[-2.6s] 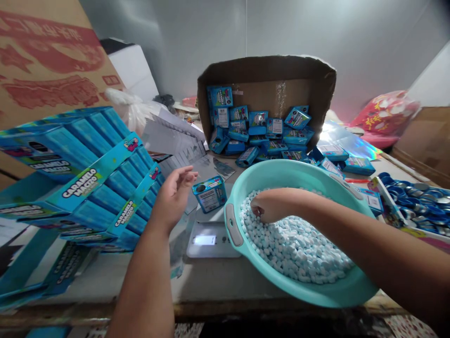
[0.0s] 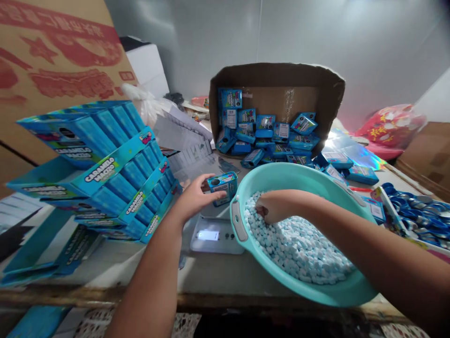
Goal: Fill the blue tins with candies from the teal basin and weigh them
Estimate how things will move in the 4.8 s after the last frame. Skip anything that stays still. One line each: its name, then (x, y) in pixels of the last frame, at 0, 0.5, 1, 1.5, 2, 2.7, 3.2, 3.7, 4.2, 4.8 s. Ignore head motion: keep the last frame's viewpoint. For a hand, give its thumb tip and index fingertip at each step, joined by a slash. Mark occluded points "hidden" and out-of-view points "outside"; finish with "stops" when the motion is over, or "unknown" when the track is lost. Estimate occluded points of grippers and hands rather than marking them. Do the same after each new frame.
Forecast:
left hand: (226, 193)/(217, 176) (193, 164)/(198, 166) (196, 164)/(203, 169) (199, 167)/(205, 173) (199, 173)/(198, 175) (197, 173)/(198, 176) (220, 220)/(213, 222) (229, 223)/(235, 225) (238, 226)/(241, 223) (239, 228)/(240, 224)
right hand: (270, 221)/(266, 221) (263, 224)/(262, 213) (258, 228)/(248, 206) (264, 222)/(258, 213) (243, 177)/(241, 180) (216, 173)/(210, 174) (266, 270)/(254, 245) (279, 278)/(269, 267) (256, 190)/(258, 191) (254, 205)/(257, 207)

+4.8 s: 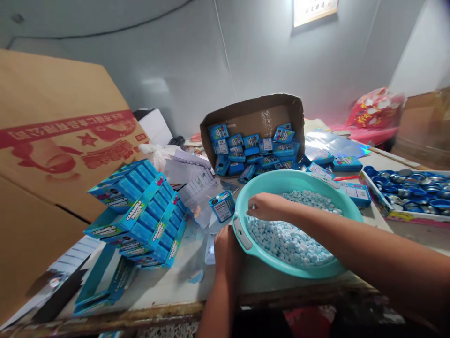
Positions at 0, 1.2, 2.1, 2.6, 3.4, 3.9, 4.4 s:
left hand: (242, 235)/(243, 231) (234, 226)/(243, 225) (209, 188)/(211, 187) (215, 194)/(218, 193) stops
right hand: (248, 212)/(252, 213) (234, 218)/(239, 225) (230, 219)/(231, 218) (233, 218)/(230, 219) stops

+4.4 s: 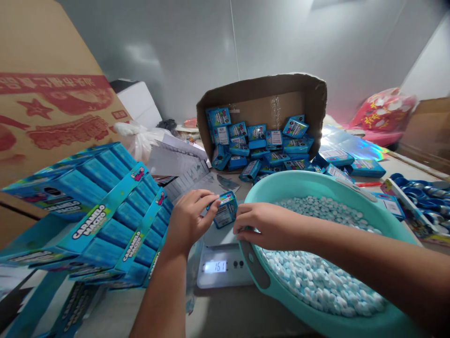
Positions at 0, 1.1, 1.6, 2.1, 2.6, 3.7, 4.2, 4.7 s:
left hand: (218, 203)/(220, 199) (215, 200)/(214, 203) (216, 204)/(217, 203) (212, 204)/(212, 208) (215, 205)/(215, 206) (219, 219)/(214, 194) (217, 232)/(218, 215) (214, 231)/(217, 211)
right hand: (240, 234)/(239, 241) (241, 234)/(239, 241) (241, 234)/(240, 242) (241, 234)/(237, 240) (241, 233)/(238, 241) (251, 209)/(245, 213) (255, 211)/(246, 208) (257, 213)/(247, 209)

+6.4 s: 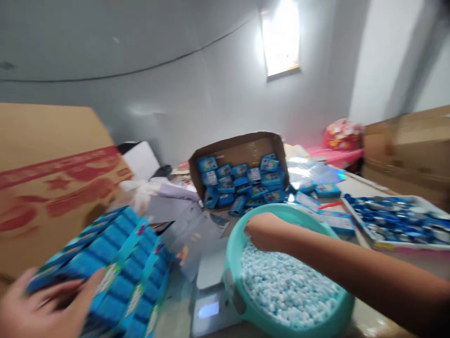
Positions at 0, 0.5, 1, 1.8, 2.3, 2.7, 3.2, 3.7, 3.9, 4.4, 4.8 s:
blue candy tin: hidden (300, 198) (297, 195) (251, 229) (250, 228) (249, 229) (253, 233) (265, 242) stops
handful of blue and white candies: hidden hidden hidden hidden hidden hidden (270, 232) (269, 216) (268, 222) (269, 225) (264, 224)
right hand: (260, 237)/(259, 242) (306, 210)/(300, 195) (296, 216)/(292, 186) (283, 283)/(267, 243) unknown

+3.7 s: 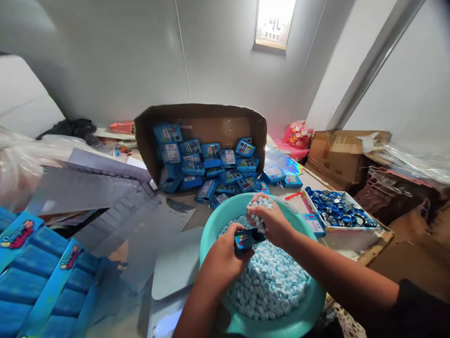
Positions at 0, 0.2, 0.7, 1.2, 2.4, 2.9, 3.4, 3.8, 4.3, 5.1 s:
blue candy tin: (248, 238) (248, 241) (245, 240) (249, 240) (233, 225) (232, 227) (237, 233) (251, 243) (253, 245) (254, 245)
handful of blue and white candies: (259, 212) (259, 219) (260, 222) (257, 222) hidden hidden hidden hidden hidden hidden
left hand: (251, 253)/(248, 235) (249, 254)/(249, 238) (251, 251)/(247, 234) (251, 251)/(251, 232) (235, 230)/(236, 218) (235, 230)/(234, 218) (239, 238)/(238, 217) (250, 252)/(249, 220) (250, 256)/(252, 244) (251, 257)/(257, 241)
right hand: (250, 209)/(254, 203) (249, 213)/(254, 206) (251, 211)/(257, 208) (253, 212)/(257, 212) unknown

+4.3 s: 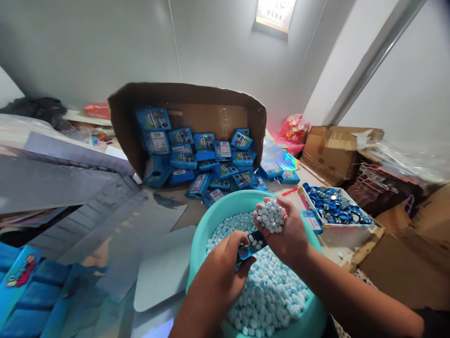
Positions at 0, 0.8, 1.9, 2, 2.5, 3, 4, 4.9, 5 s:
blue candy tin: (250, 247) (252, 247) (248, 245) (248, 245) (243, 242) (234, 238) (223, 228) (170, 241) (149, 251)
handful of blue and white candies: (271, 215) (271, 218) (263, 231) (261, 233) (257, 230) hidden hidden hidden hidden
left hand: (248, 260)/(250, 246) (249, 260)/(255, 243) (250, 257)/(259, 249) (250, 257)/(259, 248) (246, 250)/(245, 223) (239, 241)/(236, 219) (232, 233)/(216, 212) (184, 237)/(152, 212) (164, 249)/(138, 218)
right hand: (275, 198)/(268, 200) (277, 197)/(274, 206) (275, 204)/(266, 216) (275, 205)/(266, 216) (265, 214)/(253, 216) (249, 237)/(242, 229) (245, 220)/(238, 216) (221, 230)/(228, 225) (222, 249)/(223, 233)

